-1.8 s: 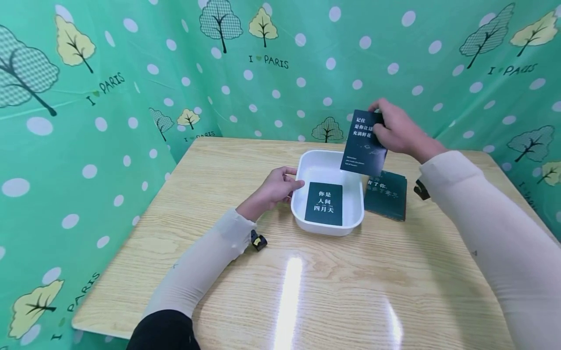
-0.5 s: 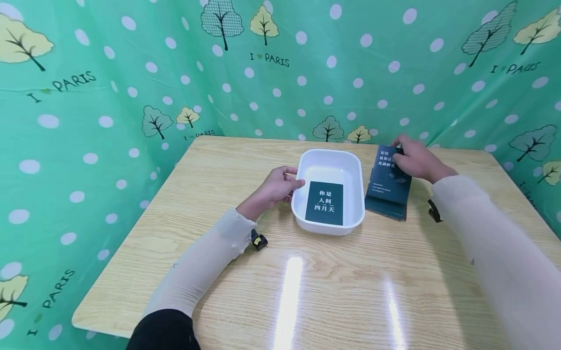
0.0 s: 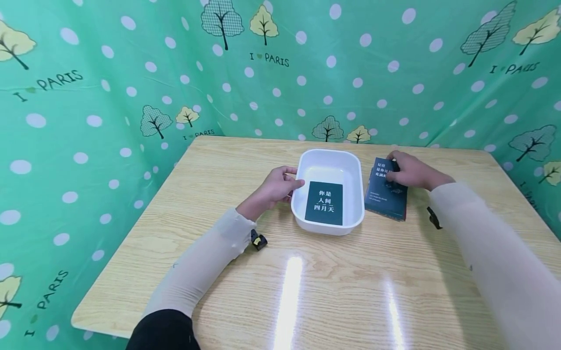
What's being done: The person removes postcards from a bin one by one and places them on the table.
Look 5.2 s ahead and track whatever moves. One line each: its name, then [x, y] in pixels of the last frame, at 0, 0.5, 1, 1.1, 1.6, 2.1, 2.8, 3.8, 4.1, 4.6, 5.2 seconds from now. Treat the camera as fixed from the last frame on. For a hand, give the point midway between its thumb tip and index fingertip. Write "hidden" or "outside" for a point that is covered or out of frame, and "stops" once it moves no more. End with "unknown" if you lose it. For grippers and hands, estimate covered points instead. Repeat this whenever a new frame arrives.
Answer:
right hand: [386, 167] [384, 172] [384, 176] [384, 177] [384, 177] [374, 162] [342, 163] [322, 190] [320, 194] [320, 193] [321, 185]

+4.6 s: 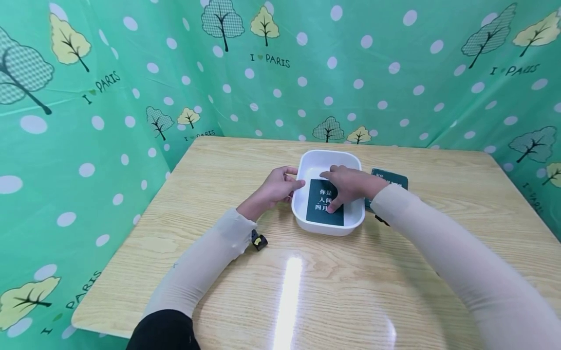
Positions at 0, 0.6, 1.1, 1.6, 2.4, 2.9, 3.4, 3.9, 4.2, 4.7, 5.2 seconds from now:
dark green postcard with large white characters 你是人间四月天: [325, 202] [326, 198] [328, 187] [329, 177] [338, 147] [362, 140] [385, 145] [387, 158] [394, 163] [394, 176] [387, 187]
right hand: [321, 194] [321, 186] [325, 165] [326, 153] [344, 120] [371, 105] [395, 112] [400, 127] [406, 131] [399, 148] [385, 167]

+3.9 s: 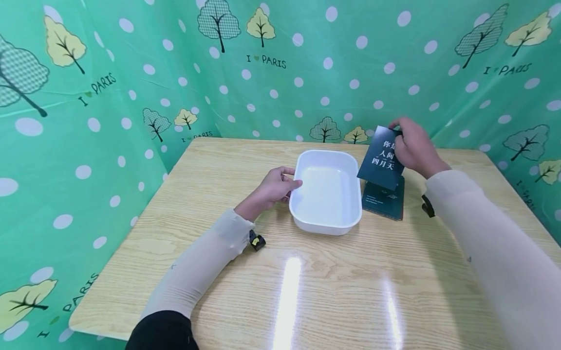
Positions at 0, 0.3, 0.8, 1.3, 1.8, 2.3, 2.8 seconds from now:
dark green postcard with large white characters 你是人间四月天: [383, 157] [390, 162] [390, 175] [383, 186] [383, 189] stops
right hand: [396, 127] [402, 131] [395, 147] [381, 167] [380, 172] stops

